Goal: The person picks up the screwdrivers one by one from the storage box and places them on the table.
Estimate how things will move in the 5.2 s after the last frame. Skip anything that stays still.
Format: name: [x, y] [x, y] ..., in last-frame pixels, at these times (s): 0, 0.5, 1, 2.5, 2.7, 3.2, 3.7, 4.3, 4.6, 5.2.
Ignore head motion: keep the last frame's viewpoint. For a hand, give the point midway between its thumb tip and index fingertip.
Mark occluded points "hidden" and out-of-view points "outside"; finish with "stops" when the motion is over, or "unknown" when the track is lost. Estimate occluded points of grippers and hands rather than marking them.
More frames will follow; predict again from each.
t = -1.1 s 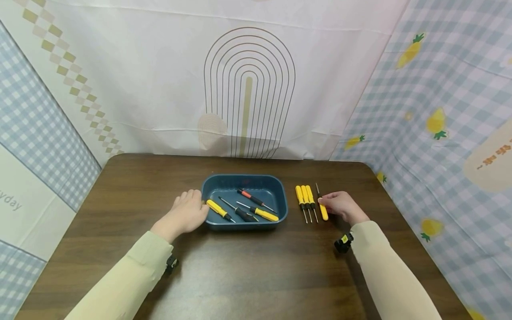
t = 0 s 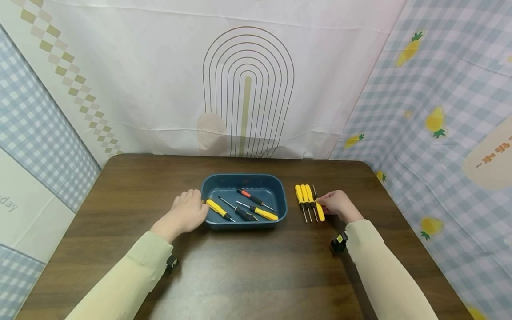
right hand: [319, 201] [320, 201] [321, 198] [301, 175] [290, 175] [265, 185] [255, 198] [252, 206] stops

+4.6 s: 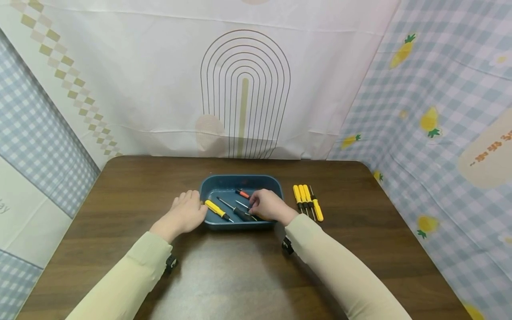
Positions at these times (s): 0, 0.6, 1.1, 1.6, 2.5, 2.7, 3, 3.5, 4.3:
yellow-handled screwdriver: [253, 210] [253, 207] [257, 199] [274, 188] [310, 189] [316, 192] [321, 197] [323, 202] [321, 203]
right hand: [251, 208] [253, 208] [255, 196] [273, 184] [311, 184] [316, 186] [321, 192] [322, 197] [321, 200]

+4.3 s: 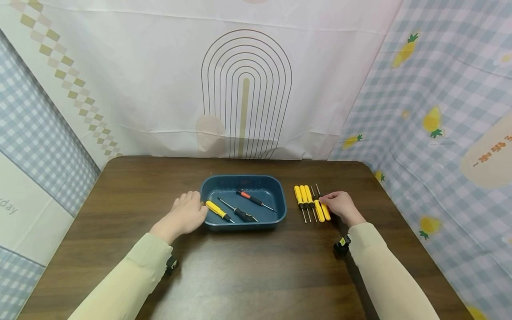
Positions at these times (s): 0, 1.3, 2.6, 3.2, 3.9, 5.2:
right hand: [323, 200] [324, 194] [266, 177] [250, 186] [250, 198] [251, 199]

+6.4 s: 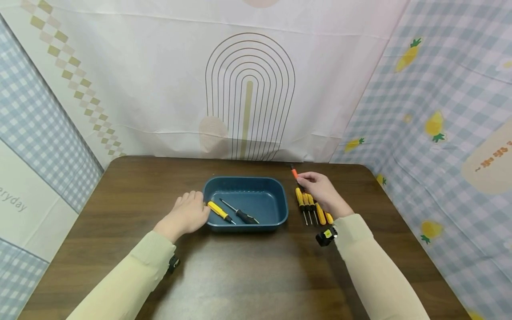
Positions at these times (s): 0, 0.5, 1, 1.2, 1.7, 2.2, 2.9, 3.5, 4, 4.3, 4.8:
red and black screwdriver: [301, 184] [327, 191] [332, 200] [331, 202] stops
right hand: [299, 178] [327, 185] [333, 194] [332, 195] [330, 197] [329, 198] [330, 198] [327, 185] [311, 177] [297, 175] [266, 179]

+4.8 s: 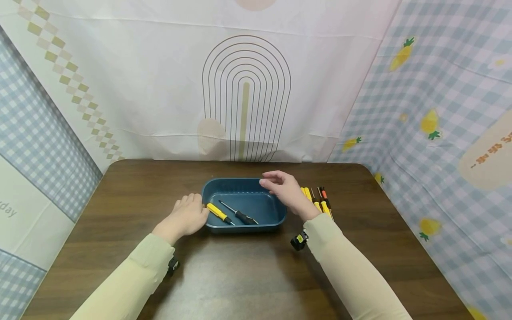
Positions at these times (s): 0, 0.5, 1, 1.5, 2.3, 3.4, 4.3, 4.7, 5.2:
black-handled screwdriver: [238, 213] [238, 213] [238, 213] [238, 213] [250, 200] [320, 192] [334, 206] stops
right hand: [265, 179] [248, 198] [241, 210] [240, 214] [251, 198] [320, 189] [335, 201] [335, 205] [336, 206]

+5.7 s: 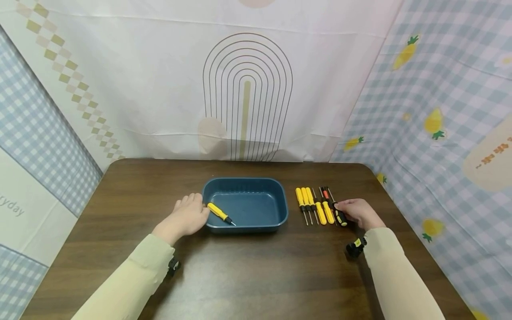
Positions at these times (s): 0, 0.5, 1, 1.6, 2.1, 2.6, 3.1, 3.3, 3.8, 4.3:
right hand: [337, 206] [337, 206] [337, 206] [340, 186] [315, 177] [283, 174] [252, 188] [238, 200] [228, 214] [227, 215]

